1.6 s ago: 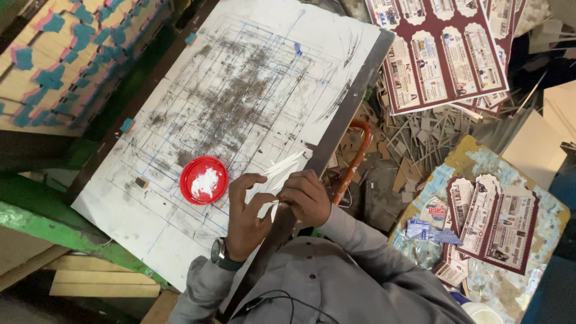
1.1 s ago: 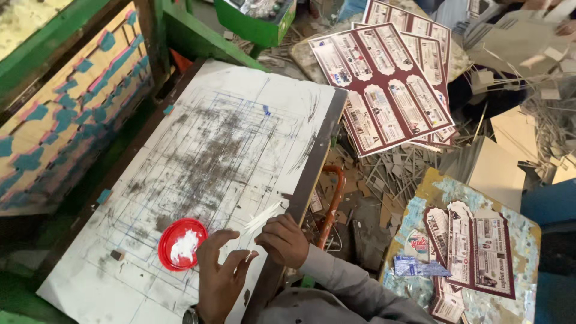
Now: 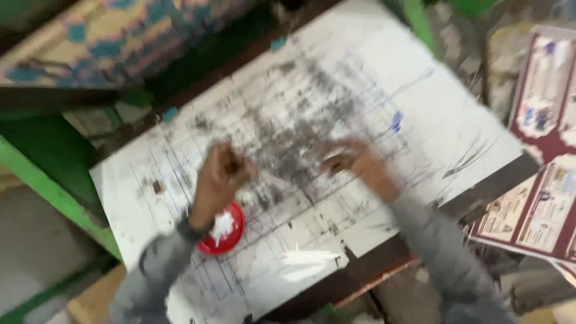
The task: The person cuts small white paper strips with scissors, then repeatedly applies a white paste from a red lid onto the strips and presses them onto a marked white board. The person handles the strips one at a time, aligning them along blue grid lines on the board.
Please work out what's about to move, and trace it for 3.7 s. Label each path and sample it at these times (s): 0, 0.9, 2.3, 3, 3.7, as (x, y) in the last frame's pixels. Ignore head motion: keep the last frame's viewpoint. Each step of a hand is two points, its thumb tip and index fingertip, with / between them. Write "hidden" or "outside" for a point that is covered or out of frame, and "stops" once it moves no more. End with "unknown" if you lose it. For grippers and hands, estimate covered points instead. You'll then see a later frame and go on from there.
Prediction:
white paper strip: (275, 182) (349, 83) stops
left hand: (252, 170)/(239, 148) (343, 62)/(333, 42) (343, 65)/(338, 37) (342, 64)/(338, 36) (343, 63)/(330, 36)
right hand: (351, 159)/(328, 139) (381, 89)/(377, 85) (369, 105)/(363, 92) stops

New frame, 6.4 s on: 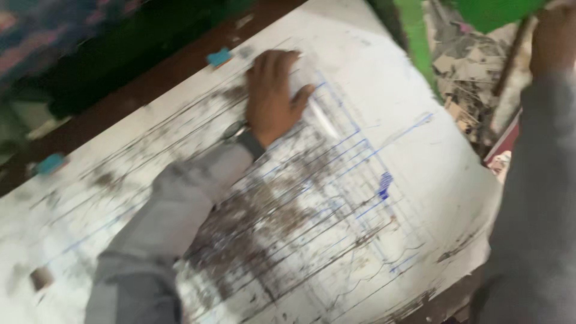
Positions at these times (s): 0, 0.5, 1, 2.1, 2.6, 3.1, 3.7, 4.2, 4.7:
left hand: (312, 87)/(297, 54) (316, 91)/(302, 54) (317, 97)/(305, 53) outside outside outside outside outside outside

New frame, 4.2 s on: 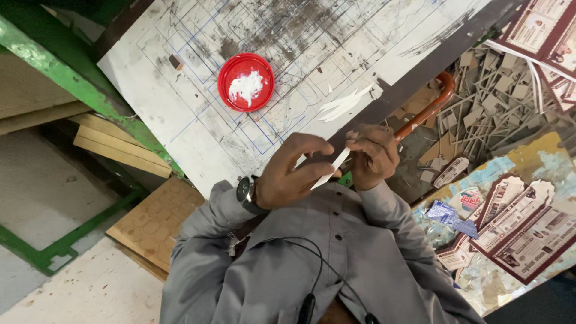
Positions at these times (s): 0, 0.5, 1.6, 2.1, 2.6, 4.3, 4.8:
white paper strip: (331, 168) (346, 149) (405, 187) (392, 173) hidden outside outside
left hand: (337, 179)/(332, 168) (336, 163)/(329, 157) (402, 187)/(414, 185) (389, 177)/(402, 176) (385, 169)/(400, 147) unknown
right hand: (348, 135)/(352, 140) (343, 156)/(340, 140) (401, 195)/(417, 185) (390, 181)/(401, 171) (393, 170)/(395, 164) outside outside

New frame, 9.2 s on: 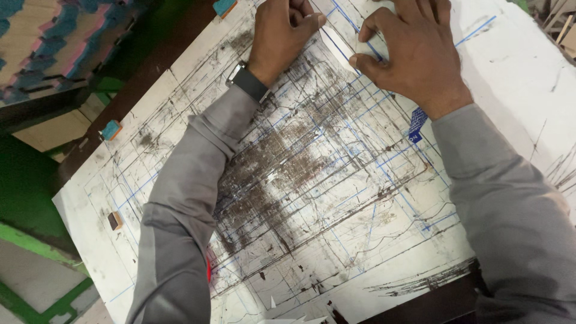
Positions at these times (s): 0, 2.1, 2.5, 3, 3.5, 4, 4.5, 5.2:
white paper strip: hidden hidden hidden (279, 320) (283, 313) outside outside outside
left hand: (323, 16)/(308, 18) (142, 314)/(132, 280) outside (188, 315)/(158, 297) (174, 305)/(159, 286) outside outside outside

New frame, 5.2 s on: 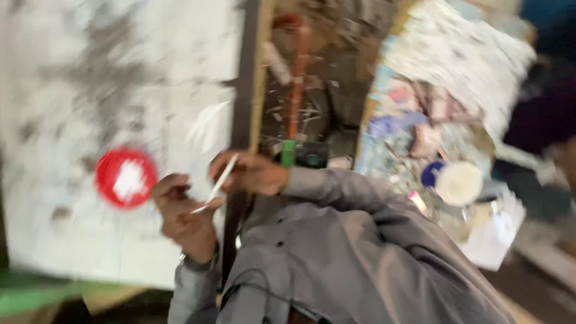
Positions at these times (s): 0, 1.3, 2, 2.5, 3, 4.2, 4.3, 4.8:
white paper strip: (220, 181) (236, 164) hidden hidden (119, 35) outside outside outside
left hand: (224, 195)/(206, 199) (241, 164)/(236, 157) (208, 152)/(190, 150) (173, 138)/(147, 116) (80, 32)/(56, 22) outside outside outside
right hand: (233, 184)/(215, 174) (250, 162)/(247, 146) (213, 134)/(205, 125) (195, 113)/(191, 107) outside outside outside outside

